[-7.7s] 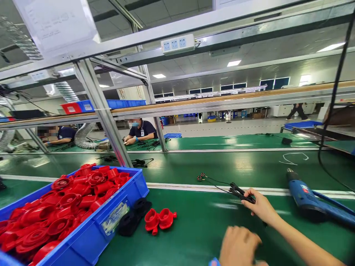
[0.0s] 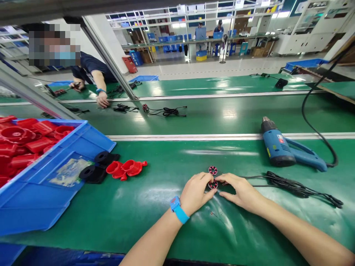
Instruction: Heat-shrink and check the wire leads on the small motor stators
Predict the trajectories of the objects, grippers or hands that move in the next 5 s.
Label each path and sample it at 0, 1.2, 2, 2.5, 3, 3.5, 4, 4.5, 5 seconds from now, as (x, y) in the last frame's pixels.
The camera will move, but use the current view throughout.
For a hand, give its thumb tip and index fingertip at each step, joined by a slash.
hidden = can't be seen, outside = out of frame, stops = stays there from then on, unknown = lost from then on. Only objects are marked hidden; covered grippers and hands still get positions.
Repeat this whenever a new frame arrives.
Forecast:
black cable bundle with two red stators: (167, 112) (167, 112) (167, 112) (167, 112) (167, 112) (191, 102) (185, 102) (233, 104) (283, 158)
left hand: (214, 190)/(213, 184) (221, 208)/(218, 190) (215, 182)/(216, 166) (218, 188)/(215, 188) (203, 171)/(201, 171) (203, 173)/(204, 169) (209, 176)/(208, 169) (211, 179)/(211, 168) (218, 142)/(216, 129)
right hand: (220, 192)/(215, 181) (228, 193)/(223, 183) (220, 172)/(222, 176) (225, 173)/(218, 170) (216, 127)/(214, 116) (206, 115)/(207, 105) (208, 116)/(206, 110) (240, 136)/(238, 126) (276, 171)/(272, 159)

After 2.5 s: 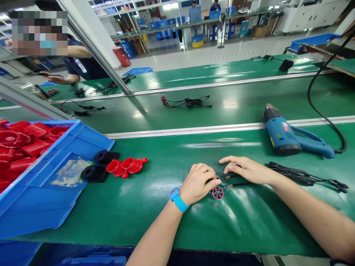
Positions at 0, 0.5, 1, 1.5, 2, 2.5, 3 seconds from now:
black cable bundle with two red stators: (190, 102) (190, 102) (192, 96) (188, 97) (234, 108) (284, 151) (296, 148)
left hand: (221, 181)/(217, 182) (204, 166)/(202, 166) (205, 167)/(205, 164) (211, 170)/(210, 163) (213, 173)/(212, 162) (219, 134)/(217, 121) (231, 124)/(230, 119)
right hand: (227, 166)/(220, 164) (216, 119)/(214, 107) (205, 106)/(207, 96) (208, 108)/(205, 101) (242, 127)/(239, 117) (281, 162)/(276, 149) (282, 163)/(274, 152)

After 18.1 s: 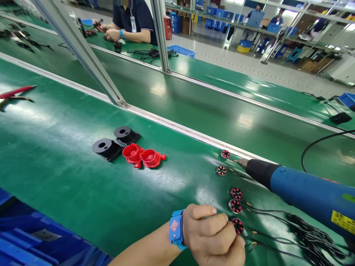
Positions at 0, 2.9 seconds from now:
left hand: (229, 234)/(232, 244) outside

